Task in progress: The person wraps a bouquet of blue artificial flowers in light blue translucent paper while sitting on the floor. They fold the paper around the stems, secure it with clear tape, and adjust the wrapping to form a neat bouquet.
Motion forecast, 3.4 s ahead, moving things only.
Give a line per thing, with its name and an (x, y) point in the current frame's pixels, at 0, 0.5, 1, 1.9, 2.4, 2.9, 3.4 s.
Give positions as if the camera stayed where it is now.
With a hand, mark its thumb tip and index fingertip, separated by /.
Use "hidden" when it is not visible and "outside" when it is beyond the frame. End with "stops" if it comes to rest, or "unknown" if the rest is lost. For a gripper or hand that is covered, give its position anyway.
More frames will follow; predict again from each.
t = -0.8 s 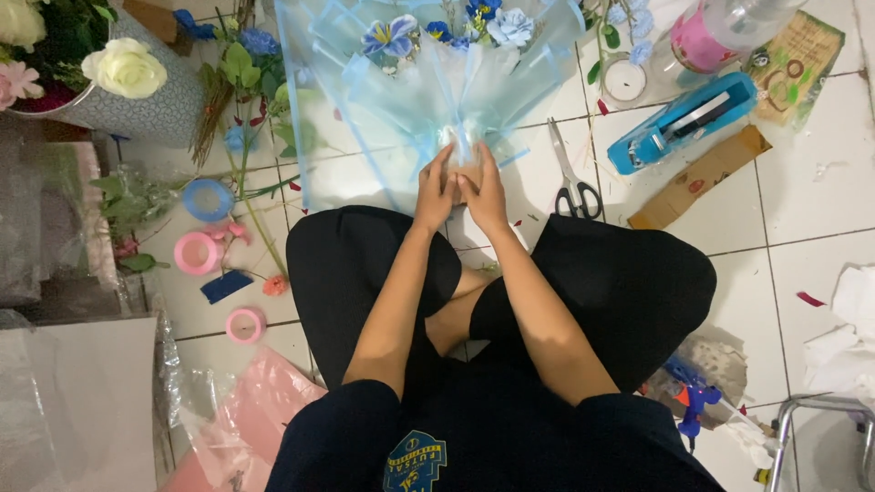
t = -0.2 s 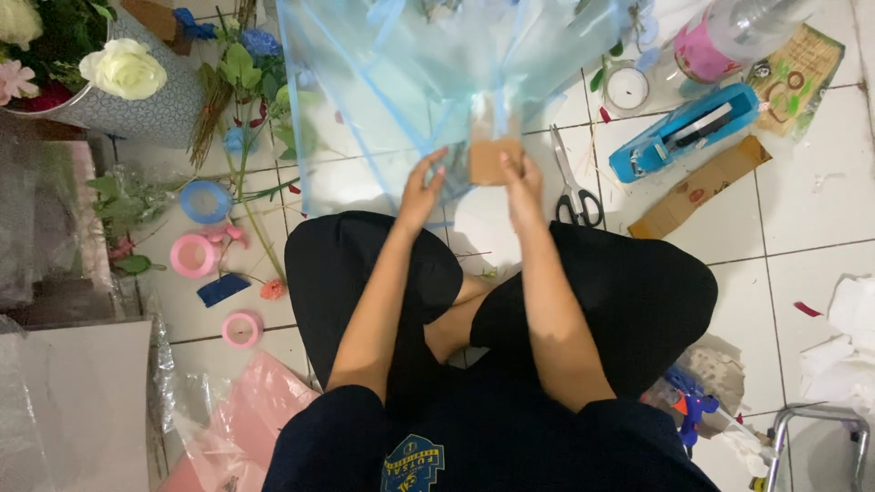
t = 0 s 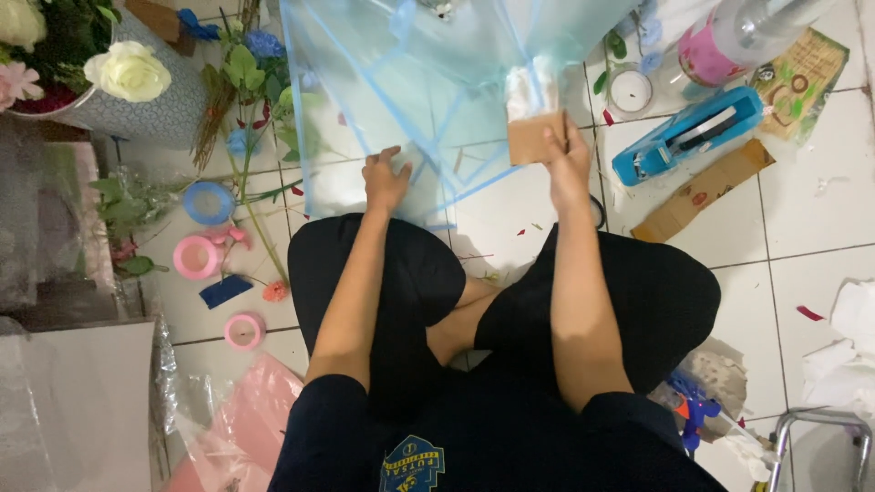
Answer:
blue flower bouquet wrapped in light blue paper: (520, 41) (555, 38) (530, 51) (537, 71) (554, 62) (567, 46) (567, 69)
light blue translucent wrapping sheet: (383, 116) (380, 114) (369, 153) hidden (405, 130) (398, 124) (405, 142)
left hand: (408, 167)/(397, 152) (415, 173)/(412, 169) (356, 165)/(353, 159) (414, 179)/(420, 182) (360, 164)/(340, 141) (341, 167)/(310, 162) (364, 159)/(350, 152)
right hand: (544, 124)/(565, 111) (573, 127)/(588, 118) (508, 144)/(519, 137) (506, 162)/(534, 137) (527, 171)/(579, 153) (536, 154)/(592, 131) (455, 197)/(463, 169)

